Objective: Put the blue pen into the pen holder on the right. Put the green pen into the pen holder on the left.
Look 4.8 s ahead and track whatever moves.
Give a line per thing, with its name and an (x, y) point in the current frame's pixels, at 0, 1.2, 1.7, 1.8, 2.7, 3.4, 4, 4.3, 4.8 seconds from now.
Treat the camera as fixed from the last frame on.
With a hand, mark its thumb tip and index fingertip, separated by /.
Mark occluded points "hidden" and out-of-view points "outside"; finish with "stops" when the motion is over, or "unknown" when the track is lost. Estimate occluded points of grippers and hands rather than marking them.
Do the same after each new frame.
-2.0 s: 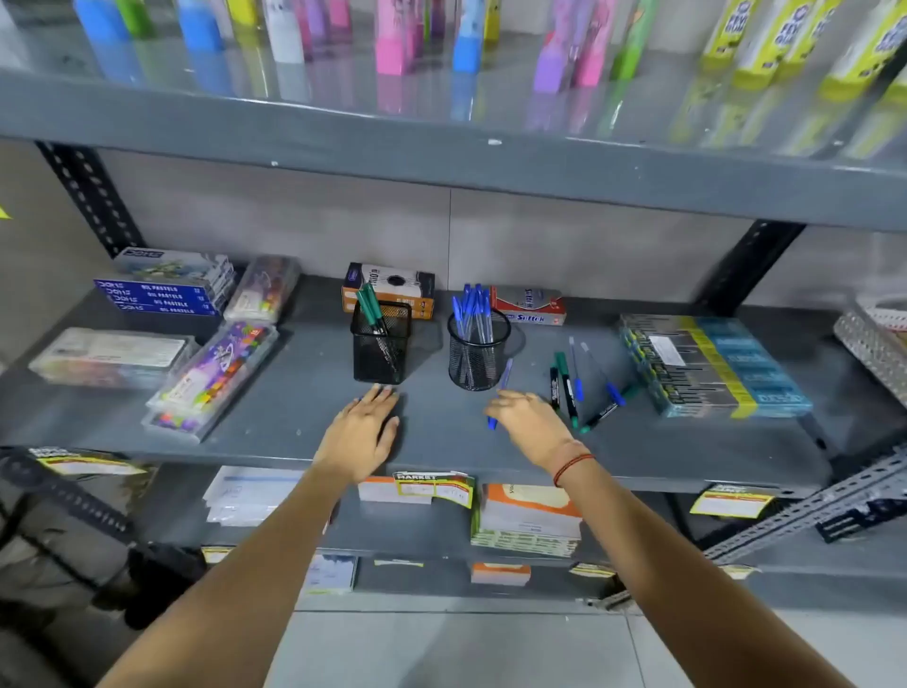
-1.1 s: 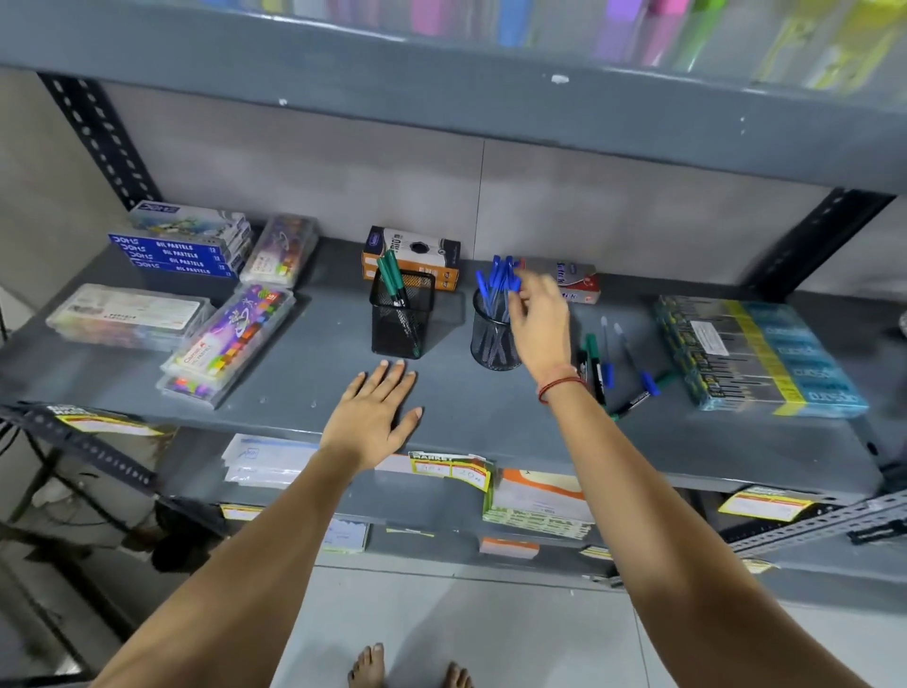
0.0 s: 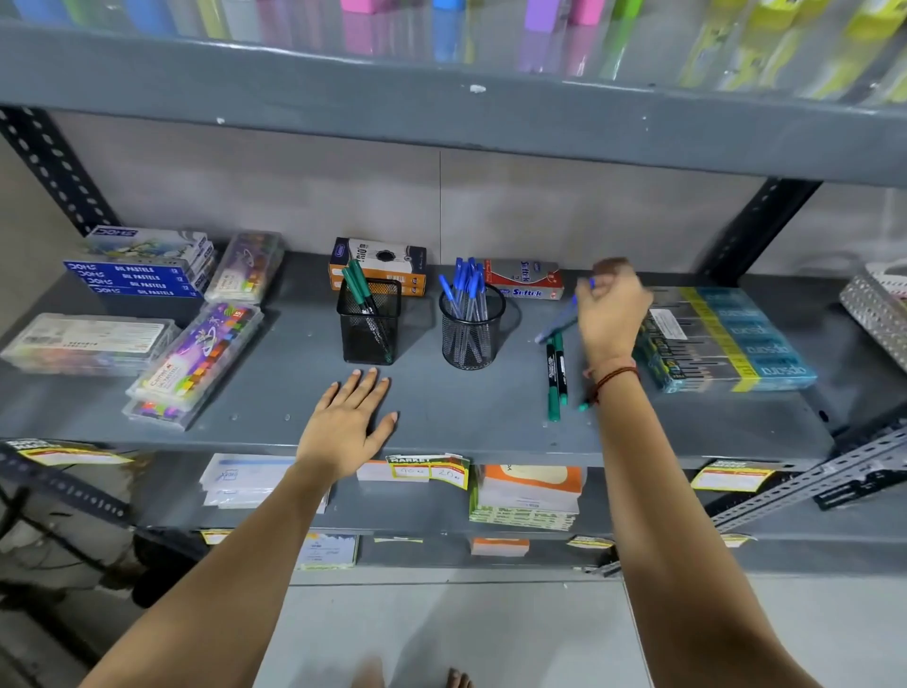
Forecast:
blue ballpoint pen: hidden hidden (562, 282) (531, 256) hidden hidden hidden hidden hidden
green marker pen: (551, 382) (551, 382) (551, 382) (551, 382) hidden (552, 367) (375, 272) (364, 301) hidden
left hand: (396, 412)/(384, 373) (394, 414)/(385, 374) (394, 413)/(384, 374) (395, 412)/(383, 374) (396, 412)/(385, 374) (393, 412)/(384, 374) (371, 410)/(361, 381) stops
right hand: (587, 282)/(595, 275) (620, 363)/(629, 359) (603, 238)/(610, 228) (569, 215)/(570, 206) (543, 322)/(545, 311) (560, 377)/(568, 381) (374, 240)/(374, 233) (365, 271)/(352, 256) (497, 273)/(498, 274)

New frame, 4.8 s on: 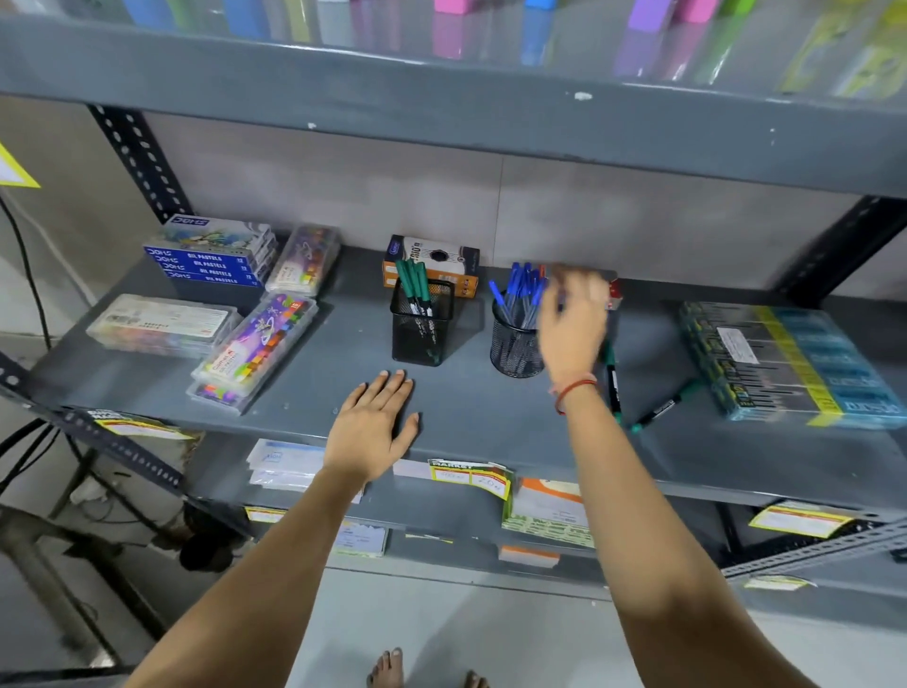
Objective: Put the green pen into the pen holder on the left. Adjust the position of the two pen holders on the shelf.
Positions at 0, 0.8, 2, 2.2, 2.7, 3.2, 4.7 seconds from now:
green marker pen: (612, 383) (567, 365) (445, 296) (445, 296) (445, 296) (445, 296) hidden
green marker pen: (665, 406) (665, 406) (665, 406) (655, 417) (613, 432) (480, 240) hidden
left hand: (416, 412)/(407, 384) (417, 412)/(409, 382) (414, 412)/(408, 385) (415, 412)/(409, 382) (415, 413)/(408, 382) (414, 411)/(407, 385) (456, 334)/(405, 311)
right hand: (557, 281)/(557, 282) (570, 345)/(589, 314) (608, 309)/(607, 300) (657, 372)/(679, 376) (622, 382)/(630, 379) (499, 205)/(500, 199) (497, 328)/(569, 293)

